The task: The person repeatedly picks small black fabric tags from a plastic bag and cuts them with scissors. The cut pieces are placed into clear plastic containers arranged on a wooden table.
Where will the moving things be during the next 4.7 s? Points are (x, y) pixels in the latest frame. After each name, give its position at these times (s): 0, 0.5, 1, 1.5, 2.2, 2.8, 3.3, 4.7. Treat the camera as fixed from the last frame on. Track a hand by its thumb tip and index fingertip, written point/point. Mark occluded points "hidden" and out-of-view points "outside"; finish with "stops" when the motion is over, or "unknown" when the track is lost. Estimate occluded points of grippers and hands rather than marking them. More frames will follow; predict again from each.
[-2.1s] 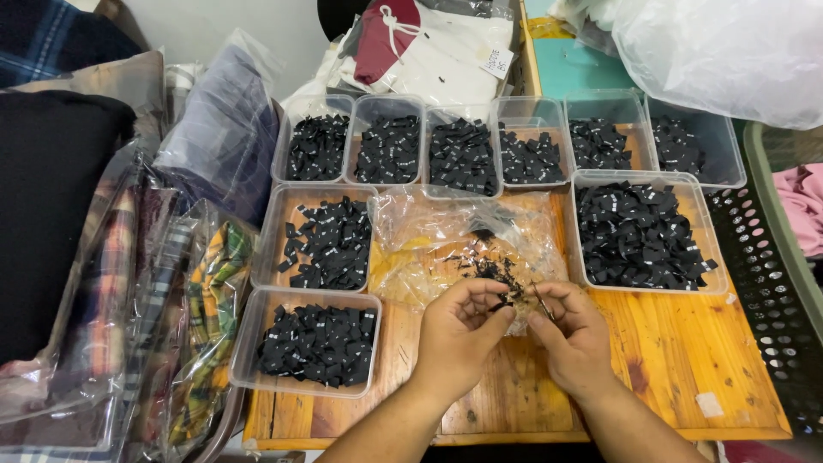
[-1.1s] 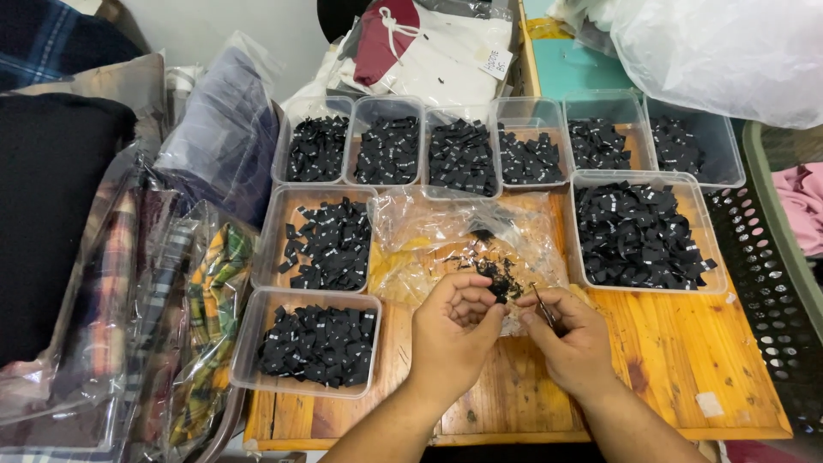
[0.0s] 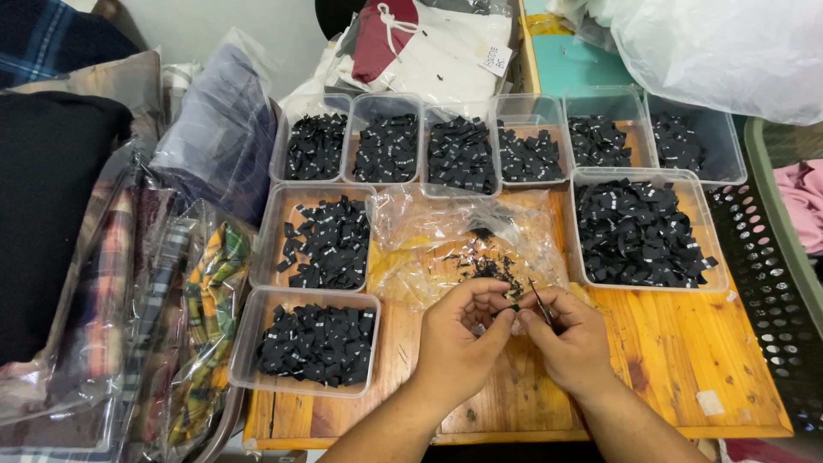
black thread snips: (544, 307) (528, 308) (505, 304) stops
small black fabric tag: (513, 307) (493, 294) (494, 296) (495, 295) (497, 295) (498, 297) stops
left hand: (511, 313)/(512, 292) (485, 292)/(492, 295) (489, 296)/(495, 293) (491, 297)/(495, 292) (490, 296)/(494, 290) (493, 297)/(497, 293) (494, 297)/(500, 295) (498, 301)/(501, 300)
right hand: (525, 312)/(522, 306) (530, 319)/(513, 307) stops

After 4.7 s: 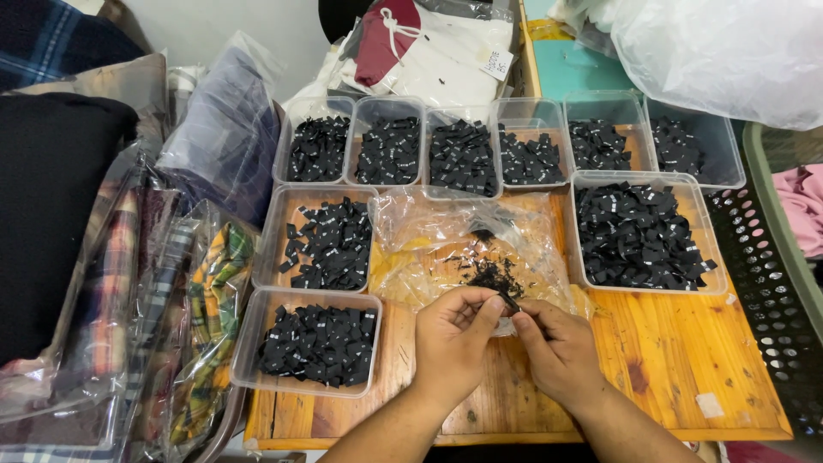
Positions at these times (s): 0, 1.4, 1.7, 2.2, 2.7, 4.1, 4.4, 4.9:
black thread snips: (511, 304) (549, 303) (561, 293) (566, 287) (555, 292) (538, 171) (528, 168) (575, 168)
small black fabric tag: (504, 300) (519, 305) (528, 301) (531, 295) (524, 299) (513, 178) (504, 178) hidden
left hand: (500, 302)/(502, 301) (519, 316)/(515, 298) (511, 310)/(515, 298) (510, 308)/(513, 298) (507, 306)/(513, 309) (487, 299)/(489, 281) (488, 299)/(492, 283) (485, 300)/(486, 278)
right hand: (520, 318)/(511, 306) (532, 308)/(530, 309) (541, 301)/(539, 307) (546, 298)/(543, 300) (541, 303)/(530, 291) (517, 172)/(521, 185) (509, 169)/(513, 176) (573, 182)/(563, 185)

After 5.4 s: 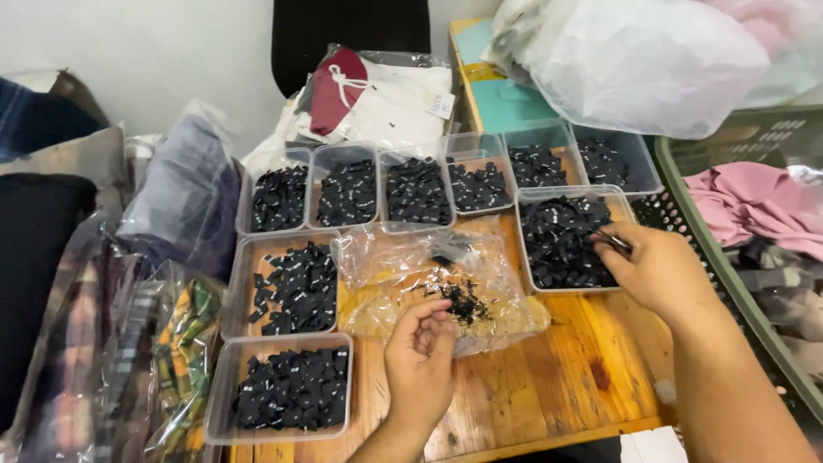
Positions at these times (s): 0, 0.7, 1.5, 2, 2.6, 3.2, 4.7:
black thread snips: (613, 240) (540, 214) (513, 280) (508, 293) (513, 296) (509, 299) (478, 306)
small black fabric tag: hidden hidden (472, 295) (467, 303) (468, 297) (465, 291) (457, 302)
small black fabric tag: hidden hidden hidden hidden (442, 315) (435, 308) (424, 317)
left hand: (447, 328)/(446, 304) (447, 326)/(445, 301) (458, 301)/(466, 283) (432, 297)/(436, 304) (432, 301)/(435, 292) (459, 302)/(458, 286) (451, 304)/(452, 298)
right hand: (595, 245)/(592, 238) (527, 222)/(528, 228) (482, 295)/(485, 300) (475, 301)/(475, 297) (477, 300)/(473, 294) (469, 298)/(468, 293) (492, 318)/(478, 307)

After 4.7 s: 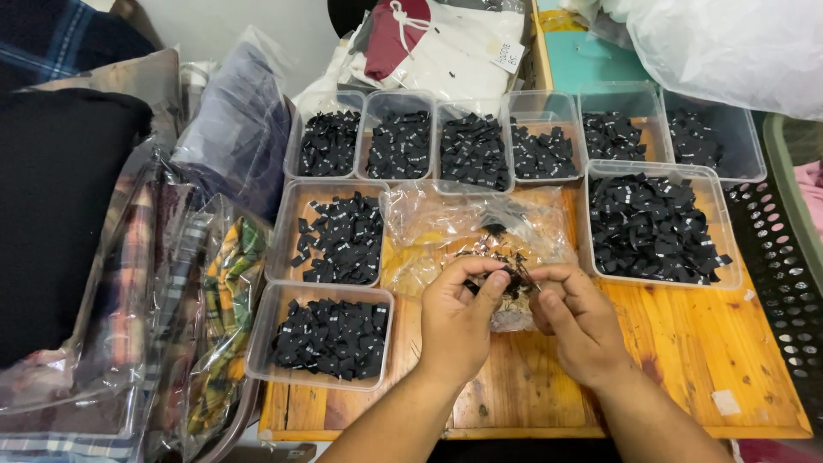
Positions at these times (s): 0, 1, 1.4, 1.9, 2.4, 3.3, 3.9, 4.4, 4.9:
right hand: (546, 297)/(530, 283) (535, 300)/(530, 289) (533, 302)/(530, 290) (532, 300)/(532, 292) (533, 300)/(530, 290) (528, 299)/(527, 291) stops

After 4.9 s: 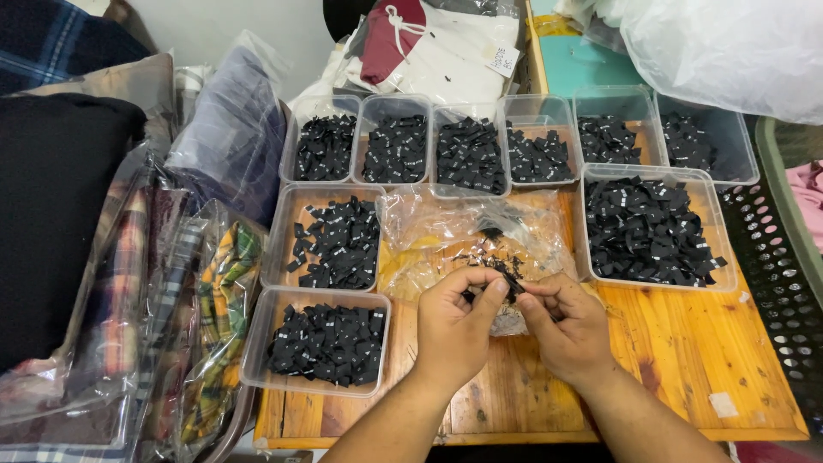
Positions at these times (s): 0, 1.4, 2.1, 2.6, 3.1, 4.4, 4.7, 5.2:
black thread snips: (516, 287) (541, 285) (561, 281) (561, 284) (535, 303) (548, 291) (529, 287) (513, 293)
small black fabric tag: (508, 280) (506, 280) (508, 305) (346, 323) hidden hidden hidden hidden
small black fabric tag: (468, 296) hidden hidden hidden hidden (512, 285) stops
left hand: (502, 282)/(507, 283) (491, 286)/(511, 270) (488, 321)/(491, 308) (339, 332)/(340, 324) (424, 322)/(441, 258) (509, 295)/(513, 282) (495, 286)/(501, 283) (499, 291)/(504, 284)
right hand: (523, 301)/(521, 294) (522, 279)/(521, 274) (556, 293)/(552, 264) (551, 295)/(547, 266) (511, 308)/(505, 300) (520, 293)/(515, 292) (538, 296)/(512, 301) (521, 306)/(508, 312)

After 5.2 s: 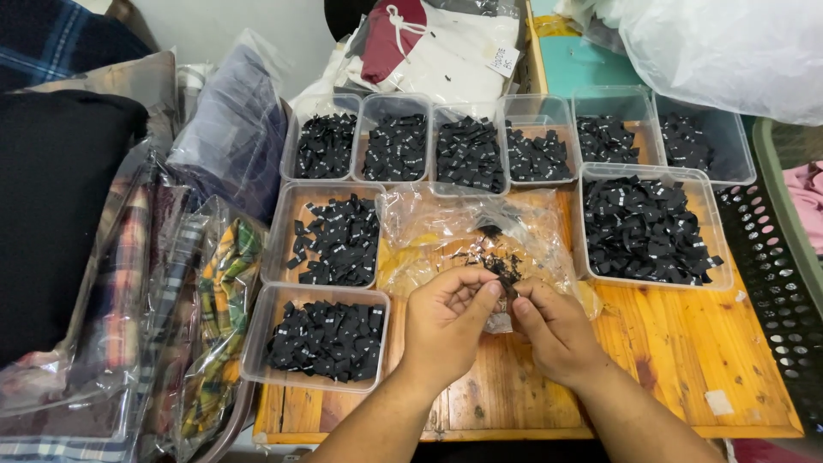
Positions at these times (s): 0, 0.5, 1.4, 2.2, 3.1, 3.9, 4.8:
black thread snips: (511, 291) (509, 291) (506, 291) (536, 288) (545, 287) (510, 290) (506, 287)
right hand: (518, 304)/(505, 310) (517, 303)/(507, 311) (513, 303)/(511, 316) (515, 296)/(515, 293) (518, 290)/(517, 296) (514, 301)/(510, 318) (515, 299)/(514, 322)

